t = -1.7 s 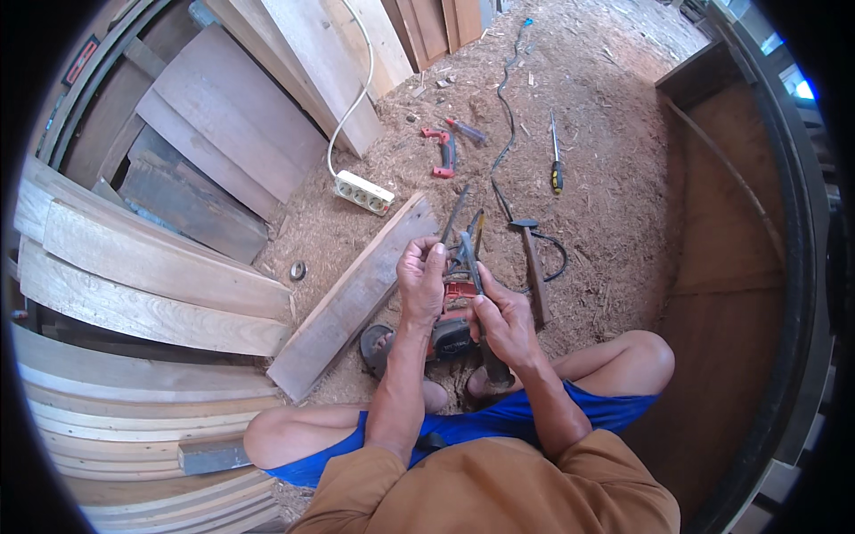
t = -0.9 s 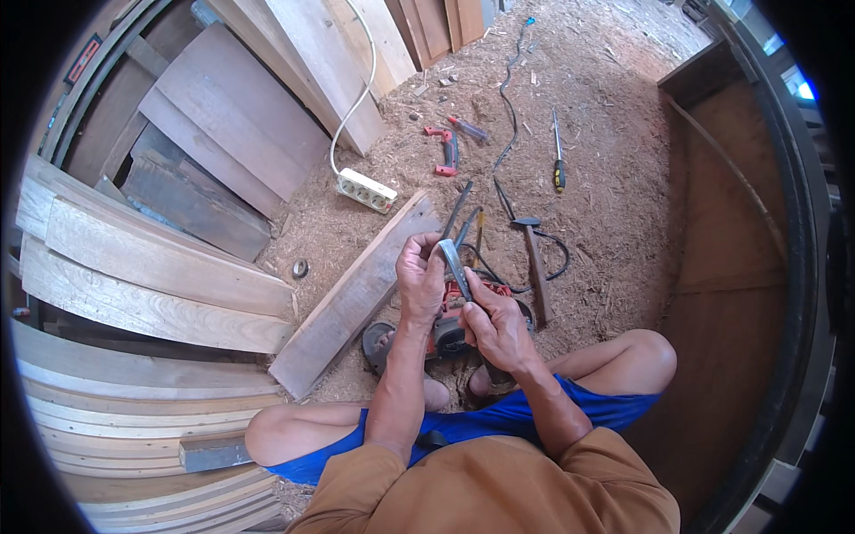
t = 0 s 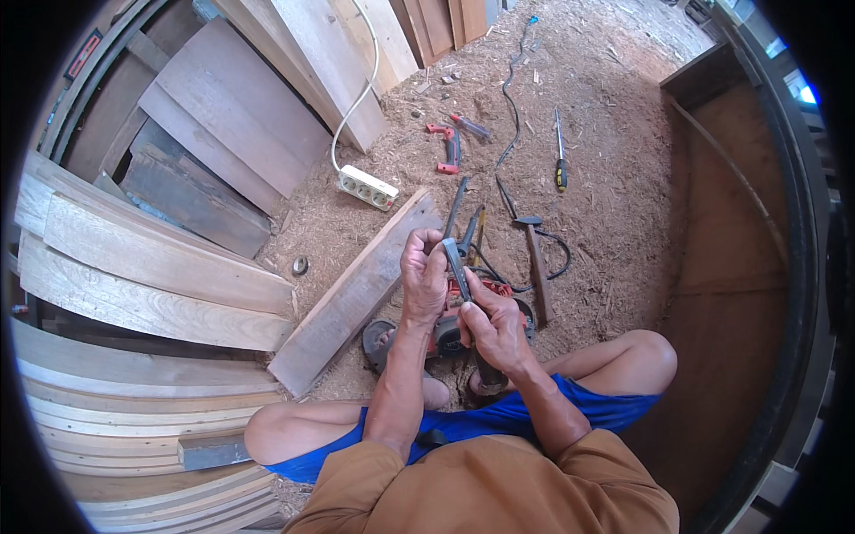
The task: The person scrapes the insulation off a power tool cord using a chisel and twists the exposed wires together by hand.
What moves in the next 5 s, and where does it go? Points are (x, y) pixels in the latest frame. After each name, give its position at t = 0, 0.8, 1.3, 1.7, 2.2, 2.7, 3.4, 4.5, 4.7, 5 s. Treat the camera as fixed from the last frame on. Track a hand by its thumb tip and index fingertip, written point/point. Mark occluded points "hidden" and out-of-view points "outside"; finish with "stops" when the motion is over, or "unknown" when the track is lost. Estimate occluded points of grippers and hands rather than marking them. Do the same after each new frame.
metal chisel with dark handle: (468, 298) (472, 292) (472, 297) (472, 297) (474, 296) (469, 297) (471, 295) (507, 298) (505, 297) (515, 295)
black power tool cord: (448, 231) (453, 228) (450, 233) (450, 233) (448, 233) (447, 233) (448, 232) (495, 267) (495, 266) (490, 261)
left hand: (444, 245)/(440, 238) (446, 240)/(449, 239) (440, 243)/(446, 246) (444, 244)/(448, 248) (447, 244)/(447, 243) (442, 244)/(445, 243) (443, 246)/(444, 245) (486, 271)/(494, 270) (485, 271)/(492, 269) (481, 263)/(487, 262)
right hand: (467, 306)/(464, 268) (473, 300)/(470, 263) (471, 306)/(467, 268) (473, 303)/(467, 268) (476, 304)/(469, 267) (469, 305)/(466, 268) (470, 302)/(465, 267) (505, 249)/(494, 254) (499, 249)/(488, 256) (512, 247)/(500, 258)

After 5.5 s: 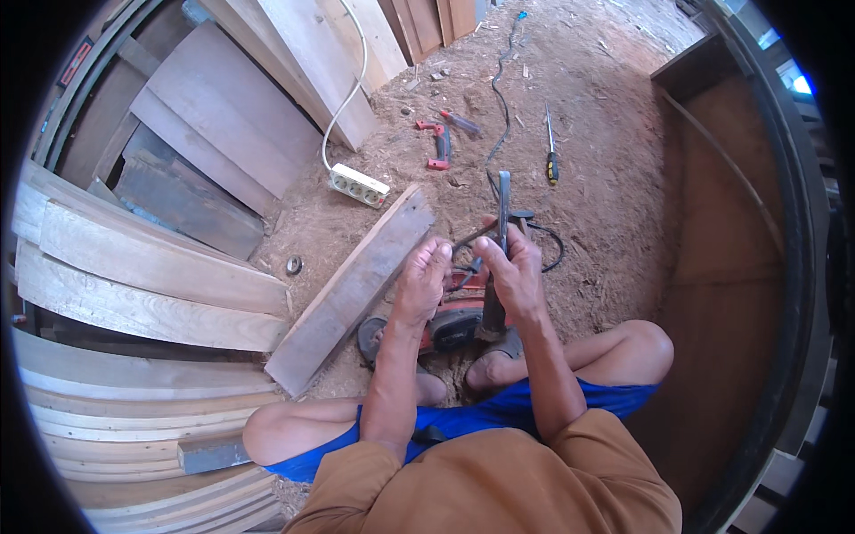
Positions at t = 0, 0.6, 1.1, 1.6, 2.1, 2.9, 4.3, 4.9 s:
metal chisel with dark handle: (500, 260) (516, 255) (460, 285) (452, 288) (452, 289) (453, 289) stops
black power tool cord: (466, 240) (484, 249) (433, 226) stops
left hand: (446, 246)/(454, 254) (471, 257)/(473, 254) (428, 239)/(436, 241) (426, 240)/(431, 240) (429, 240)/(426, 239) (426, 240)/(426, 238) (421, 239)/(432, 246) (422, 235)/(434, 246)
right hand: (482, 239)/(481, 231) (506, 236)/(501, 243) (461, 293)/(459, 251) (455, 296)/(451, 254) unknown

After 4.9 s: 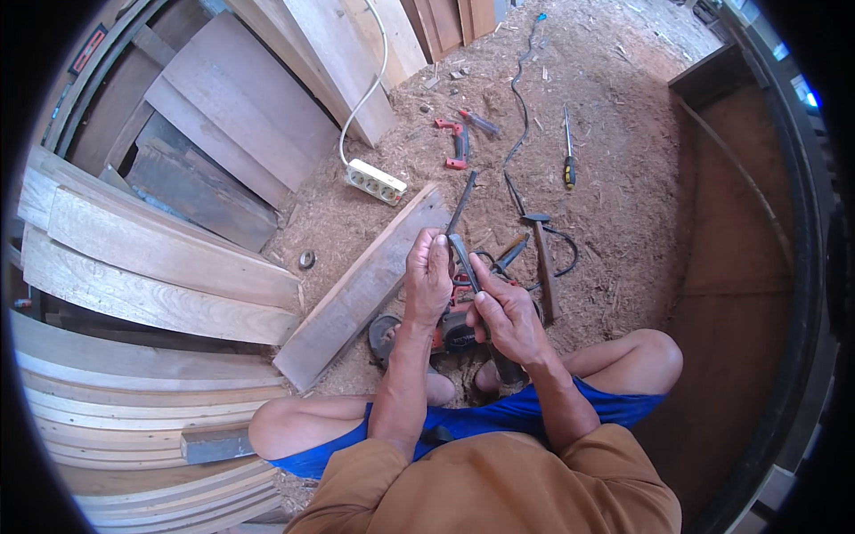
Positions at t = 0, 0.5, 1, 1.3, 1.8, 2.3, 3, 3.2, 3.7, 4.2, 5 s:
metal chisel with dark handle: (476, 290) (474, 292) (474, 291) (473, 291) (475, 291) (474, 289) (508, 289) (517, 279) (520, 284) (514, 291) (483, 288)
black power tool cord: (450, 227) (451, 228) (451, 228) (448, 229) (452, 228) (449, 228) (449, 228) (488, 249) (498, 264) (501, 268) (452, 230)
left hand: (439, 236)/(450, 247) (438, 236)/(450, 248) (443, 241)/(448, 246) (445, 242)/(448, 247) (446, 243)/(447, 243) (443, 243)/(444, 243) (447, 244)/(443, 242) (477, 259)/(472, 255) (492, 274)/(493, 262) (491, 277)/(500, 272) (451, 245)/(450, 245)
right hand: (479, 297)/(472, 257) (476, 299)/(471, 256) (477, 299)/(471, 257) (477, 298)/(471, 257) (478, 298)/(472, 257) (475, 296)/(470, 257) (494, 284)/(491, 253) (502, 247)/(506, 249) (516, 243)/(511, 250) (509, 251)/(497, 257) (487, 298)/(484, 256)

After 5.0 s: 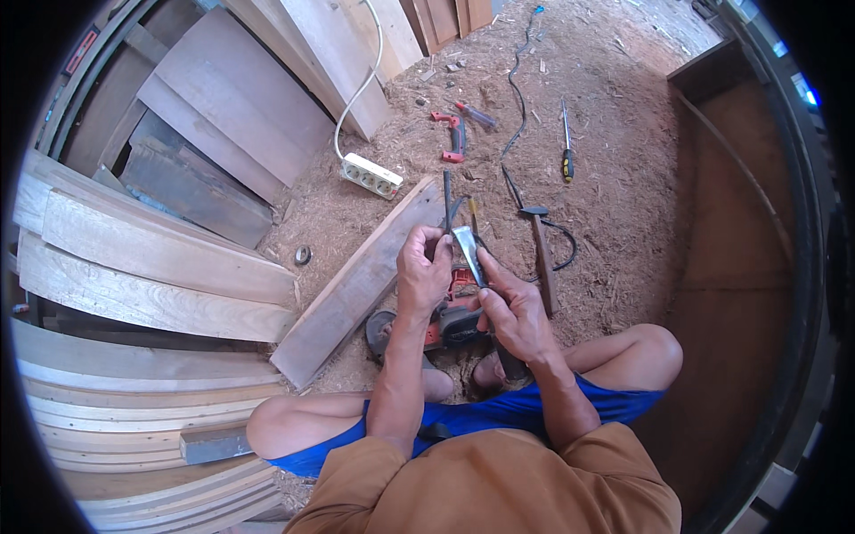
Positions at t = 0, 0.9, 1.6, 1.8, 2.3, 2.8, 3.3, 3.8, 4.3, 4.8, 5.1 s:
metal chisel with dark handle: (481, 283) (470, 286) (472, 285) (501, 279) (531, 272) (522, 279) (480, 288) (475, 286) (475, 284) (513, 294) (536, 241)
black power tool cord: (449, 224) (452, 220) (451, 221) (454, 225) (507, 264) (501, 256) (457, 228) (460, 228) (458, 225) (451, 226) (471, 236)
left hand: (448, 239)/(447, 239) (445, 238)/(444, 232) (447, 237)/(448, 235) (449, 239)/(446, 239) (499, 267)/(502, 266) (495, 264)/(498, 259) (451, 241)/(449, 238) (453, 244)/(451, 237) (449, 241)/(450, 236) (442, 238)/(442, 235) (460, 247)/(459, 245)
right hand: (486, 293)/(482, 250) (472, 295)/(470, 254) (474, 290)/(471, 251) (493, 288)/(490, 257) (524, 239)/(522, 247) (518, 237)/(507, 238) (486, 293)/(478, 251) (477, 294)/(472, 255) (476, 288)/(473, 252) (511, 270)/(502, 236) (533, 253)/(541, 235)

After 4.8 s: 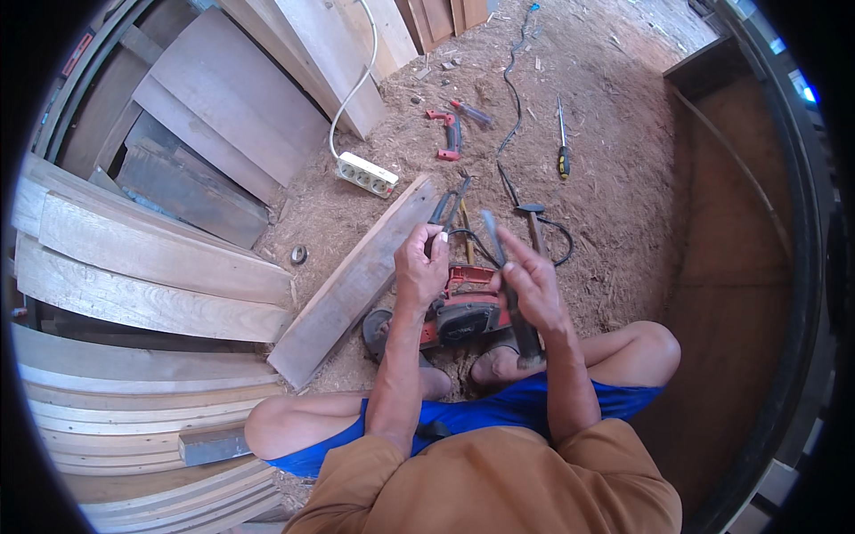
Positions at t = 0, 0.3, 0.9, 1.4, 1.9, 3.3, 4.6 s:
metal chisel with dark handle: (510, 291) (534, 238) hidden hidden hidden hidden hidden
black power tool cord: (448, 223) (469, 233) (491, 252) (490, 245) (481, 257) (480, 260) (474, 252)
left hand: (439, 236)/(439, 232) (457, 244)/(457, 242) (481, 260)/(486, 255) (477, 254)/(484, 253) (468, 252)/(468, 257) (474, 256)/(474, 267) (465, 248)/(472, 256)
right hand: (508, 267)/(500, 233) (531, 250)/(539, 232) (503, 222)/(494, 238) (511, 232)/(505, 235) (501, 267)/(494, 251) (483, 270)/(486, 259) (489, 256)/(488, 242)

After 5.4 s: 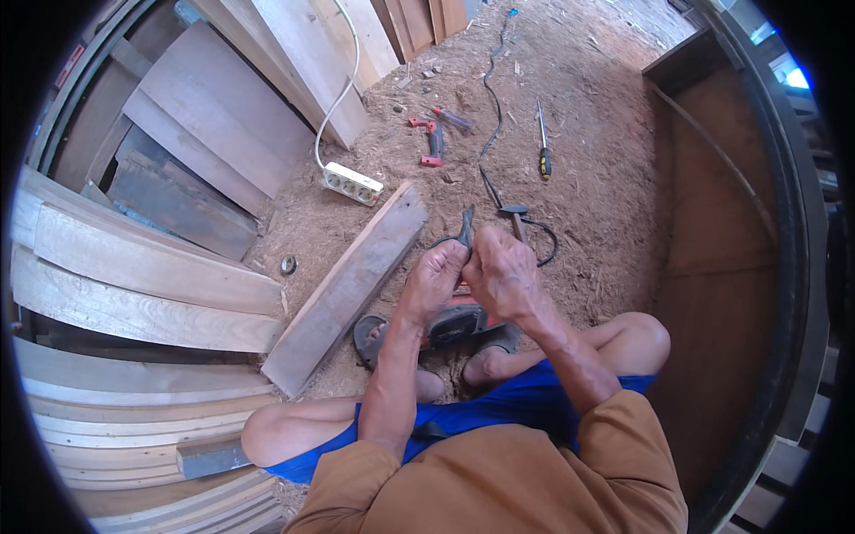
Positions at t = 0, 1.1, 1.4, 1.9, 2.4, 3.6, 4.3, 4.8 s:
left hand: (464, 248)/(473, 263) (462, 250)/(469, 269) (471, 256)/(475, 272) (468, 253)/(482, 261) (459, 246)/(462, 262) (453, 240)/(468, 265) (445, 239)/(453, 253) (451, 250)/(460, 258)
right hand: (472, 258)/(483, 252) (477, 263)/(481, 258) (478, 265)/(486, 260) (488, 267)/(495, 258) (486, 259)/(486, 253) (492, 249)/(498, 246) (474, 253)/(479, 241) (473, 249)/(481, 241)

